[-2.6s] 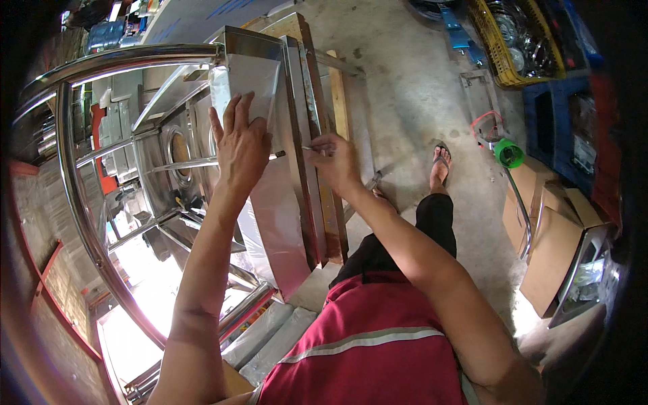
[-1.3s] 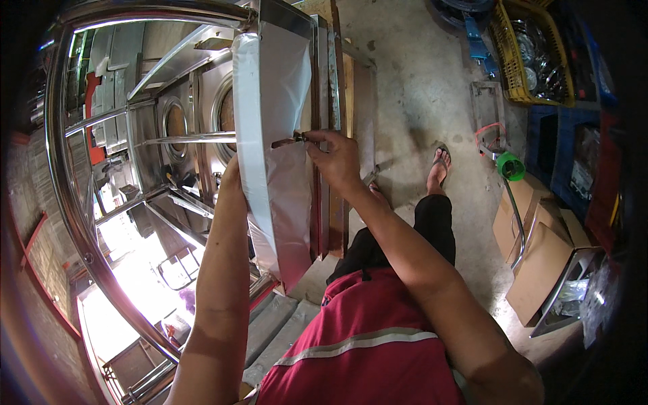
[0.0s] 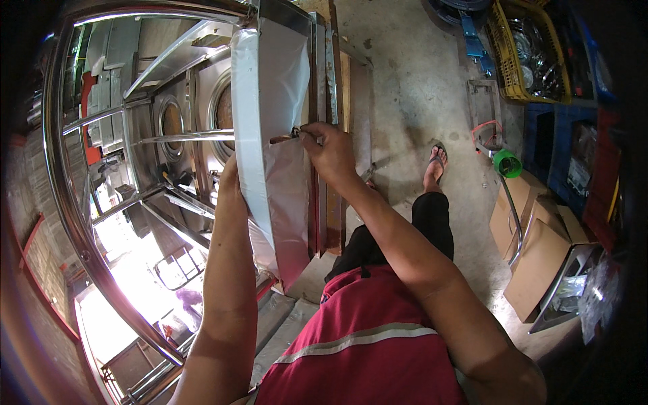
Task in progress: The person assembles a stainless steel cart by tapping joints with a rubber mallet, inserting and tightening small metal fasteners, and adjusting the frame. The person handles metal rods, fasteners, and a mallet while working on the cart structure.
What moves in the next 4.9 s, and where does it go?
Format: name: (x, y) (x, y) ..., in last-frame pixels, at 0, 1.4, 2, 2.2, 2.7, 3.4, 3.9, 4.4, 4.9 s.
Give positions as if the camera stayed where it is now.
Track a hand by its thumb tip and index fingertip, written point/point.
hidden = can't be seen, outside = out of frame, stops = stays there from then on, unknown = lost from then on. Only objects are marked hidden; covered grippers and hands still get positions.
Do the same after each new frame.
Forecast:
left hand: (244, 143)/(255, 146) (247, 141)/(257, 142) (247, 141)/(258, 141) (249, 140)/(259, 140) (250, 139)/(261, 138) (249, 140)/(261, 139) (249, 145)/(262, 142) (244, 138)/(255, 137) (323, 154)/(322, 148)
right hand: (303, 136)/(303, 130) (302, 133)/(308, 133) (300, 129)/(305, 137) (300, 128)/(308, 138) (301, 135)/(307, 133) (298, 136)/(305, 133) (302, 127)/(309, 133) (302, 132)/(310, 140) (364, 158)/(361, 150)

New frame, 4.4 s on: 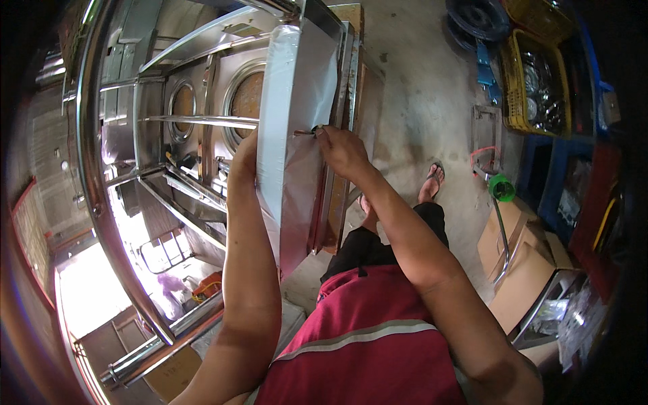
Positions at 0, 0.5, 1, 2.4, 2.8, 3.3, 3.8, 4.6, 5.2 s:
left hand: (263, 127)/(272, 129) (335, 154)/(333, 149) (361, 215)/(366, 213) (287, 172)/(304, 150) (294, 182)/(294, 165) (339, 172)/(327, 162) (333, 152)/(339, 145) (333, 154)/(343, 150) (336, 173)/(329, 166)
right hand: (319, 131)/(324, 140) (372, 163)/(369, 156) (326, 139)/(327, 141) (318, 99)/(325, 103) (292, 75)/(304, 77) (360, 120)/(362, 126) (337, 139)/(336, 131) (333, 137)/(332, 133) (328, 130)/(329, 133)

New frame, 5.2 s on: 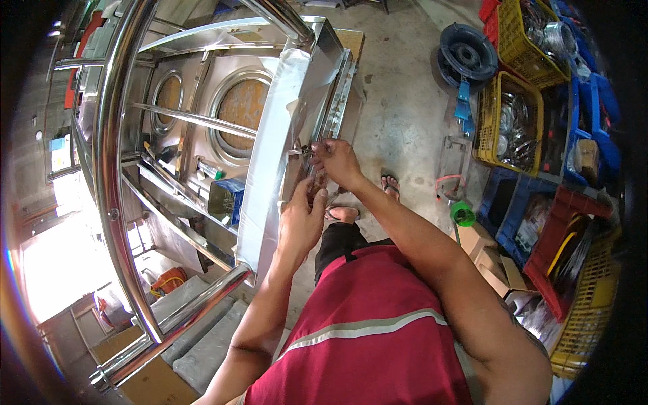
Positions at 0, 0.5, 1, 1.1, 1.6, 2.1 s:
left hand: (318, 191)/(311, 183) (300, 171)/(315, 164) (296, 174)/(310, 164) (296, 174)/(310, 163) (306, 164)/(316, 154) (302, 168)/(311, 154)
right hand: (313, 149)/(313, 151) (317, 157)/(320, 156) (315, 158)/(315, 156) (313, 158)/(316, 154) (325, 137)/(326, 132) (320, 160)/(319, 159)

